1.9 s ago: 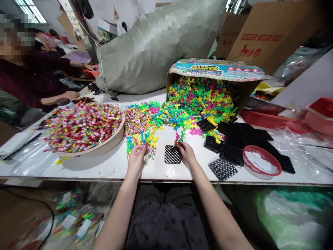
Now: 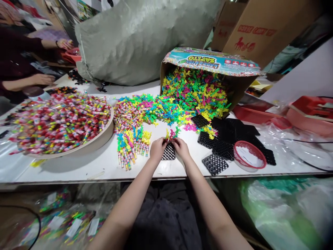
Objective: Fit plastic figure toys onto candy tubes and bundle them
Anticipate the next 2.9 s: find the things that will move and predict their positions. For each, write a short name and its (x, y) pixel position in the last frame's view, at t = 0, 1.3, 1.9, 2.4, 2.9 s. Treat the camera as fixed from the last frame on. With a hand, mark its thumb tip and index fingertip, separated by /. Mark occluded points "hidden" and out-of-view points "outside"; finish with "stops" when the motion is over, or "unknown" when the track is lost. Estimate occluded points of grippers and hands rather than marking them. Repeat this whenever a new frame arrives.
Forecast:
right hand: (173, 142)/(171, 140) (174, 147)/(173, 140) (203, 229)/(200, 215) unknown

